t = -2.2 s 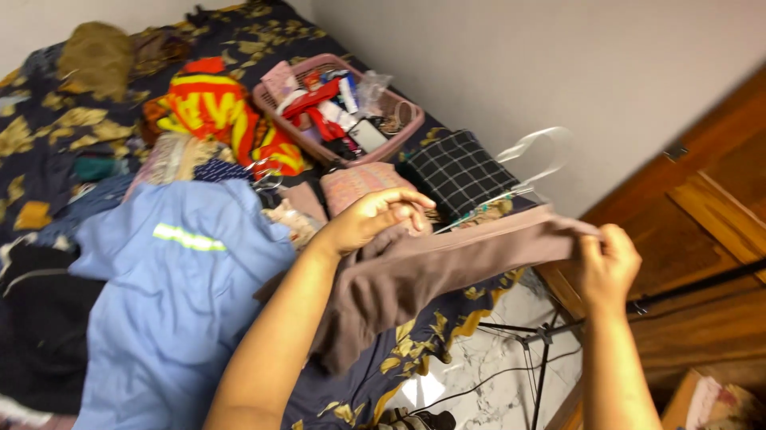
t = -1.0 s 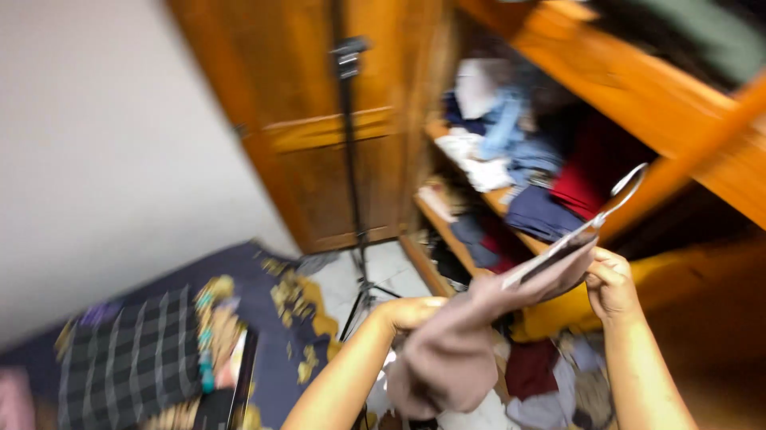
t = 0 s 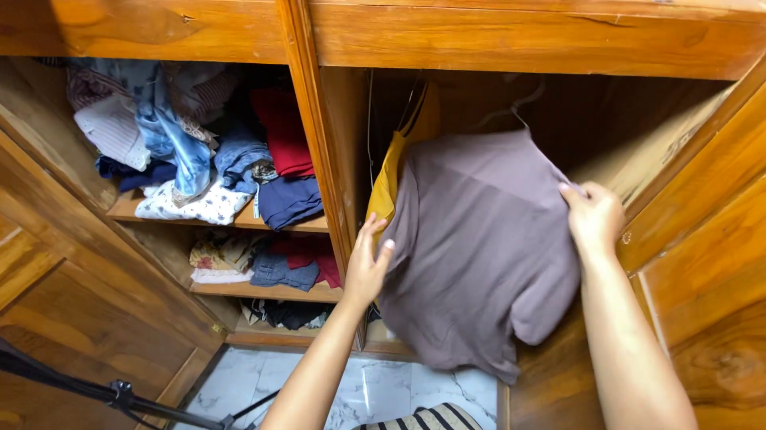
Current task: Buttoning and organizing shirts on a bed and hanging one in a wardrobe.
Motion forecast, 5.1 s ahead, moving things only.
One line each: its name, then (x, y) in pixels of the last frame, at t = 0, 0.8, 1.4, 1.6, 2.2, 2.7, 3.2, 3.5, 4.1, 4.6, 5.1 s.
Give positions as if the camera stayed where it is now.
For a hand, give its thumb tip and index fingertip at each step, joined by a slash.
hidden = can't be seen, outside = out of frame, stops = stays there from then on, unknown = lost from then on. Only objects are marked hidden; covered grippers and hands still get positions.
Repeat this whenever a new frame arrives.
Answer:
mauve shirt on white hanger: (479, 245) (471, 197) (527, 230) (529, 263) (472, 266) (472, 266) hidden hidden hidden hidden hidden
left hand: (391, 243)/(382, 220) (407, 248)/(399, 212) (413, 268)/(409, 232) (408, 275)/(407, 241) (379, 291)/(369, 254) outside outside outside unknown
right hand: (563, 185)/(575, 199) (534, 146)/(534, 150) (607, 140)/(613, 127) (595, 180)/(597, 174) (485, 228)/(494, 195) (265, 404)/(240, 384) outside outside outside unknown

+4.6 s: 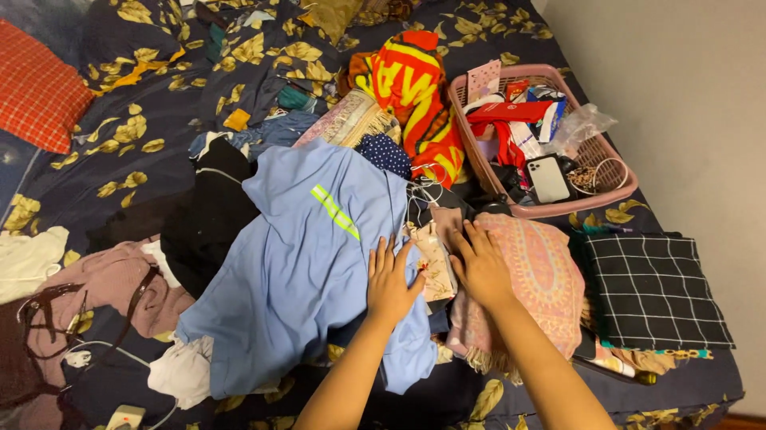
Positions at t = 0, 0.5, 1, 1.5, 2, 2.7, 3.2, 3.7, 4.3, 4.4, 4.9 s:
light blue work shirt with reflective stripe on hanger: (305, 260) (305, 260) (306, 272) (292, 273) (295, 271) (316, 232) (368, 228) (426, 225) (427, 220) (428, 222) (427, 252)
left hand: (423, 275)/(409, 239) (411, 272)/(391, 243) (400, 292)/(382, 258) (372, 298)/(352, 274) (376, 298)/(355, 273) (339, 293)/(345, 251) (328, 276)/(358, 212) (332, 274)/(324, 242) (255, 173)/(273, 167) (271, 186)/(276, 192) (396, 280)/(398, 239)
right hand: (451, 255)/(455, 228) (453, 256)/(452, 238) (456, 259)/(454, 241) (460, 262)/(458, 247) (463, 261)/(461, 246) (451, 198)/(472, 158) (527, 183)/(525, 177) (563, 227)/(560, 228) (597, 214)/(592, 215) (601, 213)/(596, 216) (498, 250)/(508, 233)

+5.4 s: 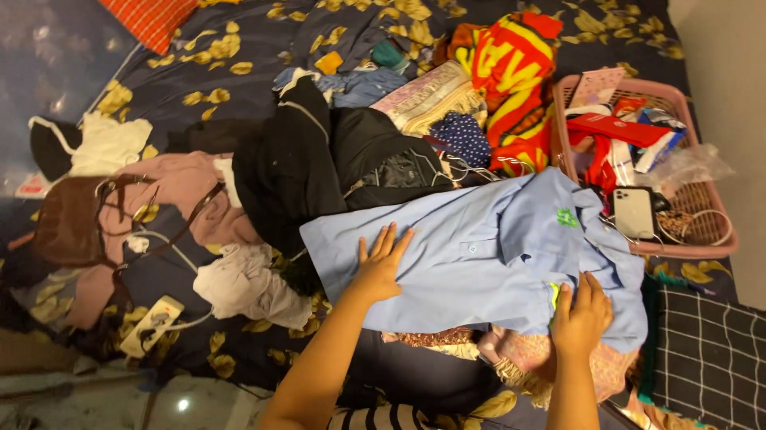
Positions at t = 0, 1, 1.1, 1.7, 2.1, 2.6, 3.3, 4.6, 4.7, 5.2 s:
light blue work shirt with reflective stripe on hanger: (485, 253) (483, 246) (483, 245) (482, 249) (482, 256) (485, 254) (479, 252) (474, 235) stops
left hand: (396, 288)/(412, 229) (384, 256)/(375, 251) (382, 266)/(372, 257) (376, 273)/(378, 269) (416, 258)/(423, 258) (440, 258)/(443, 258) (457, 252)/(455, 249) (452, 240)/(447, 239) stops
right hand: (564, 285)/(581, 272) (461, 243)/(464, 217) (461, 241)/(463, 217) (452, 248)/(459, 224) (431, 270)/(431, 254) (442, 268)/(452, 262) (455, 262)/(461, 251) (453, 249)/(457, 240) (453, 248)/(456, 239) (451, 249)/(447, 236)

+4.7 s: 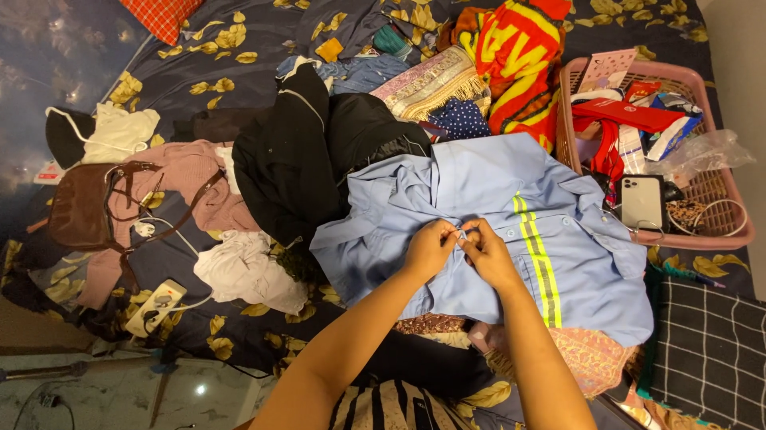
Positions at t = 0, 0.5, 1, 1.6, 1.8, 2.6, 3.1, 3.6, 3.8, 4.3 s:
left hand: (457, 234)/(453, 233) (455, 236)/(451, 235) (452, 237)/(449, 237) (454, 241)/(452, 238) (450, 235)/(452, 234) (453, 238)/(452, 237) (449, 242)/(446, 239) (457, 246)/(448, 236) (444, 241)/(444, 235) (449, 245)/(441, 244)

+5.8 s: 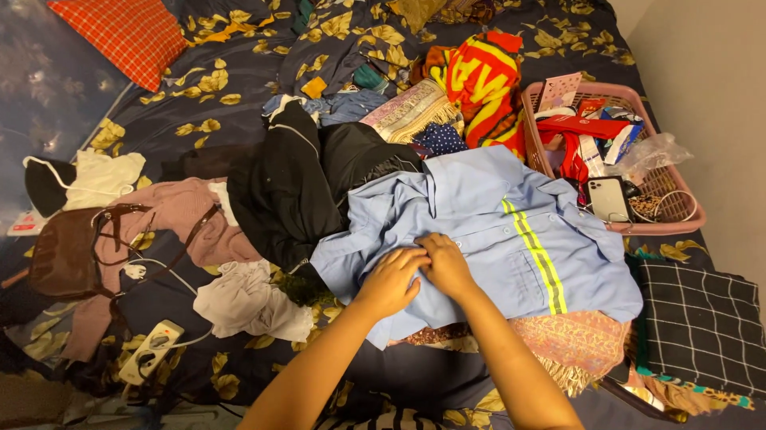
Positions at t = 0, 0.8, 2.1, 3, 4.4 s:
left hand: (417, 278)/(425, 259) (412, 257)/(407, 253) (413, 259)/(410, 257) (404, 257)/(401, 253) (447, 256)/(453, 244)
right hand: (422, 261)/(415, 242) (414, 257)/(414, 254) (415, 265)/(419, 257) (407, 257)/(417, 255) (461, 253)/(464, 250)

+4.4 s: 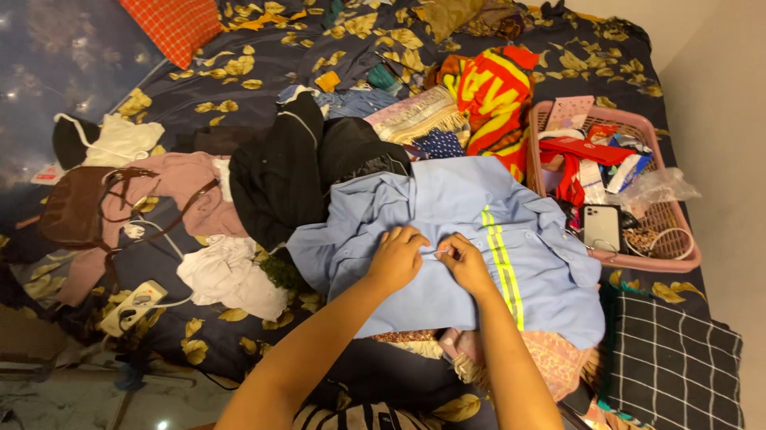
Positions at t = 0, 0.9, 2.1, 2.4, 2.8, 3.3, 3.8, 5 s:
left hand: (419, 255)/(426, 244) (431, 253)/(432, 251) (429, 254)/(431, 247) (433, 257)/(440, 252) (432, 260)/(435, 258) (437, 259)/(436, 252) (432, 247)/(429, 247) (431, 259)/(433, 252)
right hand: (436, 255)/(440, 252) (440, 255)/(441, 242) (449, 250)/(445, 242) (451, 250)/(445, 242) (446, 253)/(443, 243) (440, 260)/(443, 245) stops

